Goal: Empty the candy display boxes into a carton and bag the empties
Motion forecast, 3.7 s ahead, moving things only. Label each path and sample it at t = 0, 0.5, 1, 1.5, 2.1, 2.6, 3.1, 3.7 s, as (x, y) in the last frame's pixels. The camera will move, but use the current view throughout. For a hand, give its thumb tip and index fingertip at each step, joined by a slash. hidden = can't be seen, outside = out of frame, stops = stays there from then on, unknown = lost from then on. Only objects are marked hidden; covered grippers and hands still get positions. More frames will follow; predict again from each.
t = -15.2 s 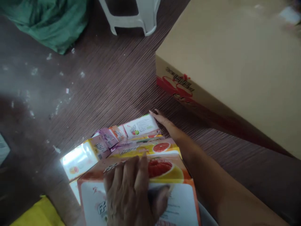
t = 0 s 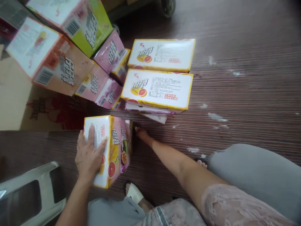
stack of candy boxes with yellow top box: (106, 149) (108, 148) (108, 147) (104, 149) (98, 150) (98, 158) (95, 164) (115, 146)
stack of candy boxes with yellow top box: (158, 92) (158, 92) (158, 92) (158, 92) (158, 92) (158, 92) (158, 92) (147, 97)
small utility knife: (136, 129) (134, 139) (132, 152) (129, 140) (121, 134) (129, 167) (213, 114) (172, 115)
left hand: (104, 136)/(89, 126) (104, 136)/(90, 125) (104, 134)/(90, 125) (106, 134)/(92, 124) (101, 135)/(92, 125) (102, 136)/(93, 126) (104, 131)/(94, 121) (159, 104)/(150, 90)
right hand: (130, 129)/(132, 130) (140, 146)/(138, 148) (133, 155)/(131, 158) (126, 141)/(127, 148) (118, 134)/(120, 142) (127, 169)/(132, 180) (196, 114)/(203, 115) (167, 114)/(167, 116)

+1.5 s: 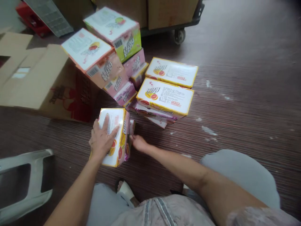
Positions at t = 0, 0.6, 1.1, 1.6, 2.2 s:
stack of candy boxes with yellow top box: (114, 136) (110, 136) (109, 143) (111, 144) (129, 132)
stack of candy boxes with yellow top box: (165, 100) (165, 100) (165, 100) (165, 100) (154, 102)
small utility knife: (131, 137) (128, 129) (131, 158) (205, 123) (171, 122)
left hand: (117, 125)/(105, 115) (113, 125)/(105, 117) (114, 126)/(106, 117) (120, 121)/(110, 112) (165, 108)/(159, 96)
right hand: (128, 137)/(128, 143) (125, 128)/(125, 136) (128, 160)/(132, 170) (192, 122)/(197, 124) (166, 121)/(166, 122)

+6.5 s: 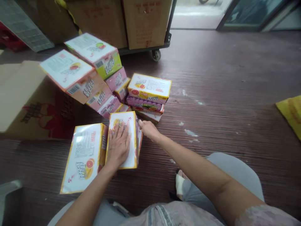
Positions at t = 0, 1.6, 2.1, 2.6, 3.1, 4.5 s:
stack of candy boxes with yellow top box: (86, 157) hidden (86, 147) stops
stack of candy boxes with yellow top box: (124, 140) (105, 161) stops
stack of candy boxes with yellow top box: (149, 93) (149, 93) (149, 93) (147, 94) (149, 138) (133, 146)
small utility knife: hidden (119, 139) (168, 132) (164, 101) (166, 142) (142, 136)

